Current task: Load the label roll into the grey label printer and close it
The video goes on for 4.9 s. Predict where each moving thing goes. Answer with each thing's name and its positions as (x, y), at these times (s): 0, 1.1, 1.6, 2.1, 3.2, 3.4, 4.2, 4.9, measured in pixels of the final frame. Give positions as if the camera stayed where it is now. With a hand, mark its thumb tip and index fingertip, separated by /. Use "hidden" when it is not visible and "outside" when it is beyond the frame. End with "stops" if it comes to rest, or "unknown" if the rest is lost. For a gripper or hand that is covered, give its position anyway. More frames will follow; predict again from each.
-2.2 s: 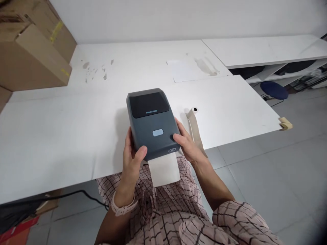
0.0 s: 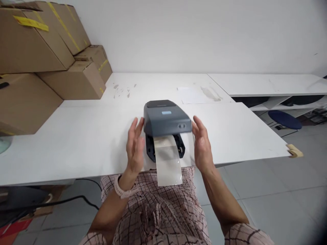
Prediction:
grey label printer: (165, 127) (163, 115) (163, 116) hidden (162, 115) stops
large white label roll: (167, 154) (159, 127) (187, 106) (183, 111) stops
small white paper roll: (197, 129) (197, 129) (197, 129) (197, 129) (159, 132) stops
left hand: (140, 135)/(136, 117) (150, 132)/(151, 119) (149, 132)/(150, 117) unknown
right hand: (196, 137)/(193, 116) (158, 132)/(151, 121) (184, 116)/(179, 89) (190, 115)/(187, 105) (161, 134)/(155, 128) (168, 145)/(161, 140) (169, 156)/(159, 150) (169, 156)/(160, 151)

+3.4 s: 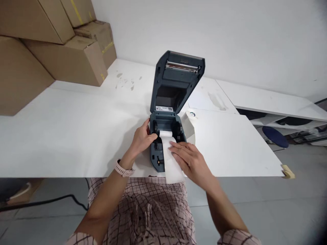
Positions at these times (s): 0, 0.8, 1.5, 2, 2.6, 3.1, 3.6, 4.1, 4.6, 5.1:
grey label printer: (169, 118) (170, 117) (170, 117) (170, 118) (174, 140) (171, 139) (171, 137) (173, 139) (172, 139) (176, 133)
small white paper roll: (166, 135) (167, 135) (167, 135) (176, 177) stops
left hand: (154, 135)/(156, 119) (159, 134)/(155, 118) (159, 130)/(154, 117) (151, 121)/(153, 120) (143, 121)/(141, 113) (167, 149)/(152, 128) (161, 176)/(160, 193) (169, 174)/(164, 191) (153, 173)/(157, 188) (152, 128)/(147, 118)
right hand: (174, 154)/(167, 147) (175, 167)/(166, 160) (175, 167)/(166, 161) (203, 95)/(205, 73) (195, 142)/(187, 127) (186, 151)/(187, 134) (187, 151)/(188, 135) (183, 148)/(191, 126) (178, 143)/(189, 121) (212, 134)/(205, 114)

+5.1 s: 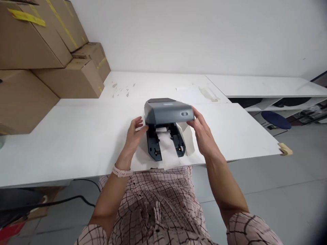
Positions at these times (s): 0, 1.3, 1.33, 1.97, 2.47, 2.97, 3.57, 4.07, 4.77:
grey label printer: (166, 125) (163, 114) (163, 114) (162, 117) (161, 117) (162, 116) (162, 110) (162, 113) (162, 114)
large white label roll: (188, 133) (188, 133) (188, 133) (188, 133) (188, 133) (185, 108) (159, 123) (159, 126) (161, 126)
small white paper roll: (161, 131) (160, 129) (160, 130) (201, 126) (196, 130) stops
left hand: (147, 126)/(142, 119) (155, 131)/(144, 113) stops
right hand: (193, 119)/(188, 106) (161, 126)/(154, 125) (161, 129)/(155, 129) (198, 131)/(198, 124) (191, 120)/(189, 105) (180, 109)/(174, 105) (160, 134)/(153, 121) (160, 135)/(153, 125) (165, 160)/(158, 143)

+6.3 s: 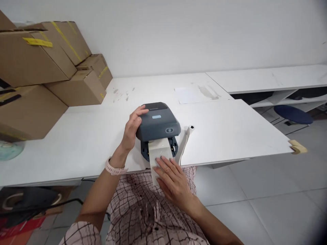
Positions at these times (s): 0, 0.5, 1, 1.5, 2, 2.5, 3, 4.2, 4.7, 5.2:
grey label printer: (158, 127) (157, 133) (157, 132) (157, 134) (155, 132) (156, 132) (156, 129) (156, 115) (156, 118) (156, 118)
large white label roll: (160, 150) (163, 172) (163, 172) (164, 174) (161, 170) (162, 168) (162, 168) (154, 129) (180, 105) (178, 112)
left hand: (141, 118)/(149, 113) (150, 139)/(146, 128) (151, 141)/(147, 129) (165, 176)/(161, 180) (163, 173)/(156, 182) (137, 156)/(141, 158) (140, 148)/(136, 131) (145, 135)/(145, 127) stops
right hand: (161, 177)/(153, 168) (177, 152)/(183, 133) (161, 138)/(167, 123) (162, 137)/(167, 123) (159, 136)/(170, 121) (159, 135)/(171, 122) (178, 133)/(175, 121) (154, 137)/(146, 121) (175, 111)/(177, 92) (192, 123)/(191, 110)

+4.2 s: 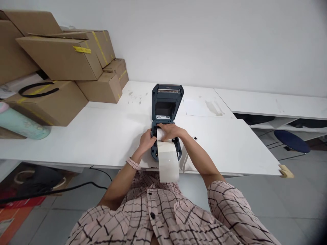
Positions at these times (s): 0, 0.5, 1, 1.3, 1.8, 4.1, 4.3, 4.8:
large white label roll: (163, 134) (189, 118) (186, 124) stops
small white paper roll: (195, 139) (195, 139) (195, 139) (192, 140) (164, 136) (165, 138) stops
right hand: (162, 141)/(156, 126) (184, 123)/(187, 106) (196, 135)/(197, 123) (189, 143)/(188, 137) (166, 139)/(159, 129) (170, 171)/(163, 159) (177, 168)/(171, 146) (189, 91)/(176, 91)

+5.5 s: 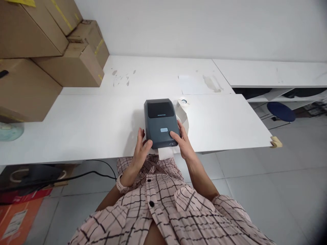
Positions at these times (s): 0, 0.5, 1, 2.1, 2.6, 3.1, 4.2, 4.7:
grey label printer: (161, 123) (161, 123) (161, 123) (163, 119) (159, 107) (160, 106) (157, 109) hidden
small white paper roll: (166, 153) (166, 153) (166, 153) (165, 146) (165, 146) (158, 126) (193, 118) (193, 119)
left hand: (152, 139)/(140, 127) (156, 135)/(149, 124) (168, 152)/(161, 165) (144, 133)/(142, 119) (152, 121)/(145, 109) (149, 125)/(142, 108) (149, 124)/(144, 109) unknown
right hand: (170, 130)/(176, 118) (169, 132)/(174, 121) (170, 132)/(175, 121) (186, 121)/(181, 108) (171, 92)/(176, 77) (156, 124)/(153, 124) (194, 123)/(192, 110) (183, 110)/(182, 97)

